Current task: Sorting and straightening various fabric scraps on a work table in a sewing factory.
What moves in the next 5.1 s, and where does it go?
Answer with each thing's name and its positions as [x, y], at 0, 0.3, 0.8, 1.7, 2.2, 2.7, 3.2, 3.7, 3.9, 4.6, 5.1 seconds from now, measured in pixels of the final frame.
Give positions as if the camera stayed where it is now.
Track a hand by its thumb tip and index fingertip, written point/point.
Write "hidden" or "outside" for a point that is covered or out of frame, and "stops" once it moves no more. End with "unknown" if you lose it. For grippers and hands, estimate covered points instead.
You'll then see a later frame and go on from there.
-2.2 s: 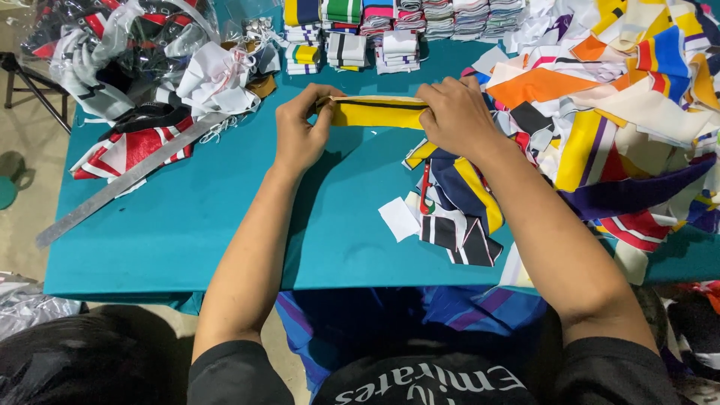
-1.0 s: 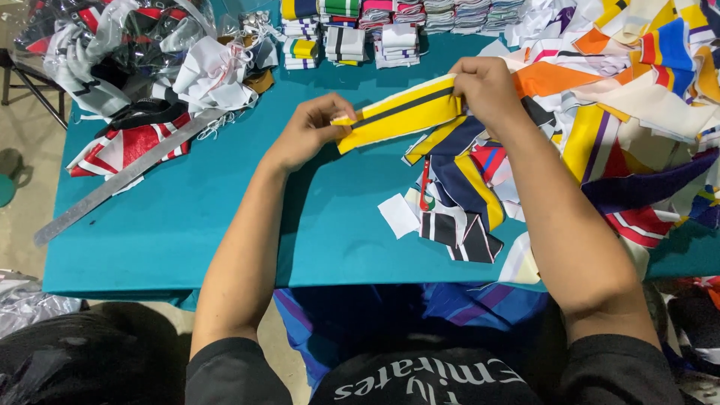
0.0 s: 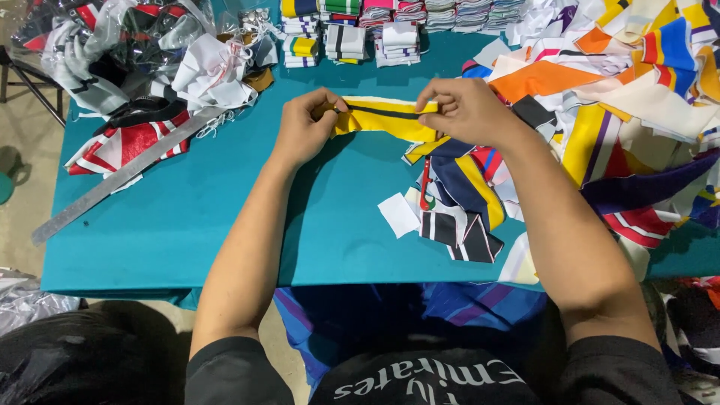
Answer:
left hand: [331, 110]/[345, 111] [329, 113]/[348, 107] [333, 110]/[348, 113] [335, 112]/[346, 116] [334, 110]/[343, 117] [336, 114]/[341, 120] [320, 108]/[333, 102] [331, 116]/[341, 107] [332, 113]/[342, 105] [331, 110]/[342, 102] [335, 117]/[352, 104]
right hand: [421, 120]/[419, 113] [425, 120]/[415, 109] [419, 97]/[417, 88] [415, 112]/[417, 117] [410, 126]/[409, 120] [413, 139]/[415, 128] [421, 124]/[422, 131] [428, 110]/[425, 104] [426, 113]/[423, 98] [426, 100]/[426, 94] [423, 106]/[415, 99]

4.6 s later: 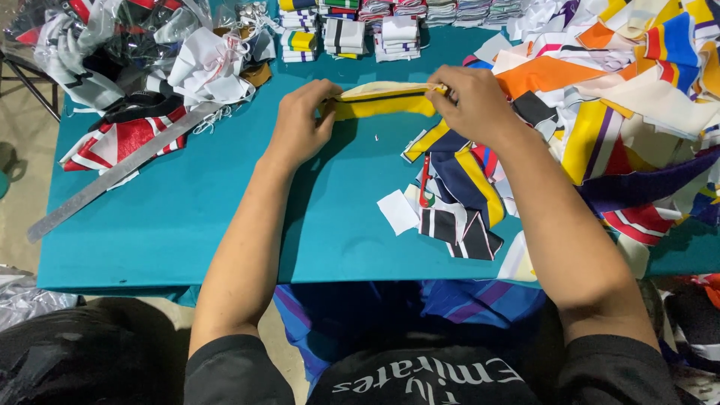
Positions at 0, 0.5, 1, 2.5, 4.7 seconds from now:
yellow fabric strip with black stripe: [384, 101] [381, 106] [403, 102] [382, 124] [410, 150]
left hand: [331, 106]/[342, 97] [335, 112]/[352, 99] [359, 119]/[359, 107] [369, 129]/[380, 116] [404, 142]/[414, 131]
right hand: [427, 96]/[426, 89] [423, 102]/[416, 94] [438, 87]/[436, 78] [411, 129]/[394, 92] [665, 185]/[675, 197]

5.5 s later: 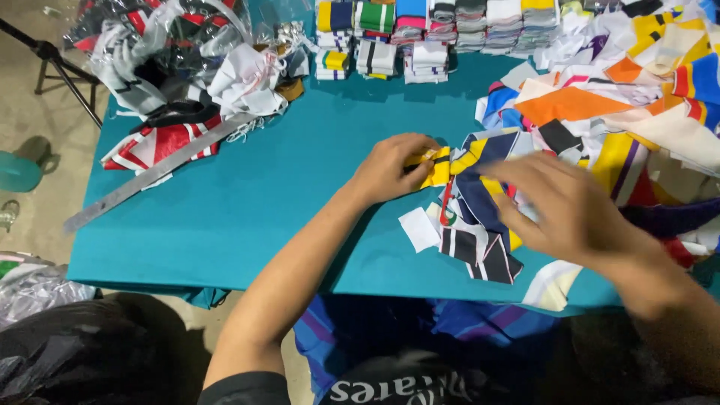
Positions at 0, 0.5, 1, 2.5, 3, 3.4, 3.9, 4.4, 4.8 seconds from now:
yellow fabric strip with black stripe: [433, 166] [431, 162] [423, 147] [426, 153] [427, 149] [426, 152] [428, 150] [432, 140] [435, 143]
left hand: [431, 159]/[439, 149] [429, 155]/[439, 145] [425, 139]/[433, 129] [425, 147]/[433, 134] [422, 141]/[434, 132] [422, 143]/[434, 133] [425, 139]/[440, 126] [424, 136]/[432, 121] [424, 138]/[433, 130]
right hand: [527, 209]/[519, 185] [483, 124]/[471, 103] [490, 118]/[458, 109] [558, 187]/[570, 136] [470, 115]/[465, 93] [480, 113]/[462, 80] [484, 108]/[457, 78] [445, 133]/[434, 122] [464, 142]/[445, 110]

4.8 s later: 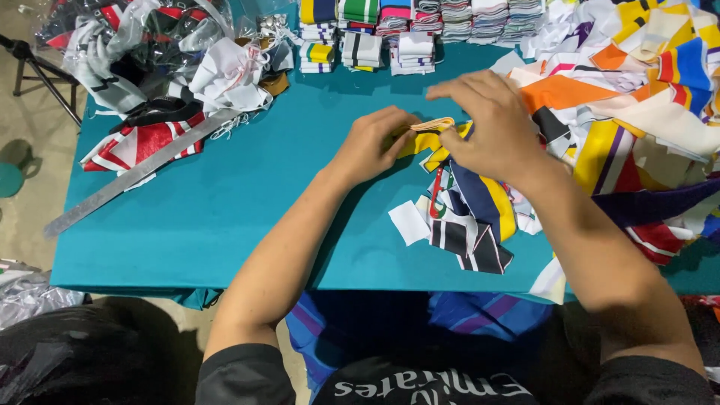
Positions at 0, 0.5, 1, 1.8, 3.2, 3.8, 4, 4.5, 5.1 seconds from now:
yellow fabric strip with black stripe: [424, 136] [426, 138] [413, 135] [420, 133] [409, 131] [429, 100] [434, 97] [426, 119] [413, 117]
left hand: [413, 131]/[421, 124] [414, 135]/[421, 128] [415, 134]/[416, 121] [414, 127]/[404, 116] [414, 132]/[410, 127] [383, 102]/[384, 93] [379, 100]/[379, 99] [401, 118]/[395, 115] [416, 128]/[411, 119]
right hand: [452, 135]/[433, 102] [463, 149]/[463, 114] [428, 134]/[416, 122] [433, 130]/[422, 128] [414, 138]/[418, 142] [473, 86]/[484, 75] [488, 77]/[493, 83] [449, 108]/[456, 99] [420, 133]/[406, 127]

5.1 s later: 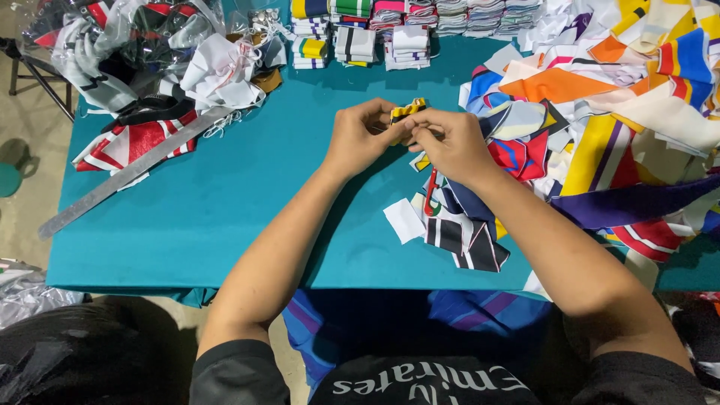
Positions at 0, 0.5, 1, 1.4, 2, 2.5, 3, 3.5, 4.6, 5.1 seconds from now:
yellow fabric strip with black stripe: [407, 111] [419, 122] [422, 129] [417, 135] [414, 135] [412, 135] [413, 134] [413, 132] [416, 133] [409, 136]
left hand: [411, 122]/[406, 113] [408, 132]/[422, 110] [412, 125]/[424, 109] [409, 133]/[411, 126] [408, 139]/[403, 136] [405, 130]/[416, 119] [402, 125]/[408, 126] [400, 124]/[404, 130] [406, 127]/[407, 127] [407, 127]/[412, 123]
right hand: [415, 128]/[400, 122] [460, 119]/[475, 91] [419, 134]/[415, 116] [421, 131]/[419, 125] [431, 129]/[420, 125] [430, 129]/[421, 127] [428, 128]/[418, 122] [423, 129]/[416, 123] [429, 127]/[422, 128] [431, 125]/[424, 124]

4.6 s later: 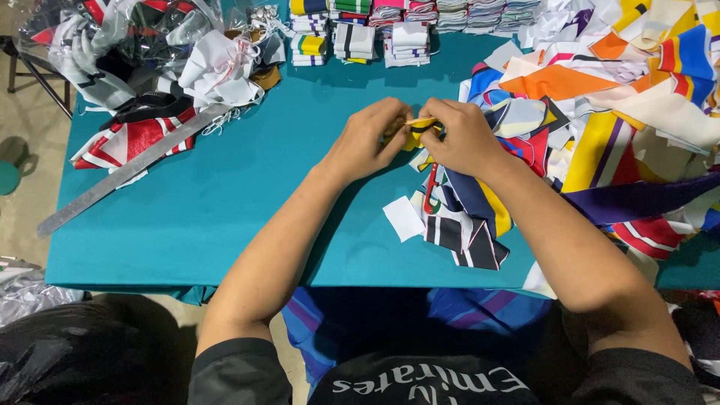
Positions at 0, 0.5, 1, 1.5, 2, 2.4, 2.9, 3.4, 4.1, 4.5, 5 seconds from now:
left hand: [406, 125]/[407, 125] [407, 125]/[412, 121] [412, 137]/[407, 132] [413, 143]/[417, 132] [410, 134]/[412, 124] [410, 120]/[412, 130] [408, 123]/[412, 114] [404, 124]/[408, 115] [394, 127]/[406, 107] [393, 121]/[404, 100] [395, 115]/[406, 113]
right hand: [429, 125]/[422, 126] [431, 123]/[424, 122] [434, 118]/[424, 119] [439, 111]/[428, 108] [425, 119]/[417, 105] [415, 117]/[412, 110] [411, 125]/[409, 117] [411, 131]/[408, 115] [427, 119]/[413, 107] [430, 117]/[411, 111] [431, 114]/[410, 116]

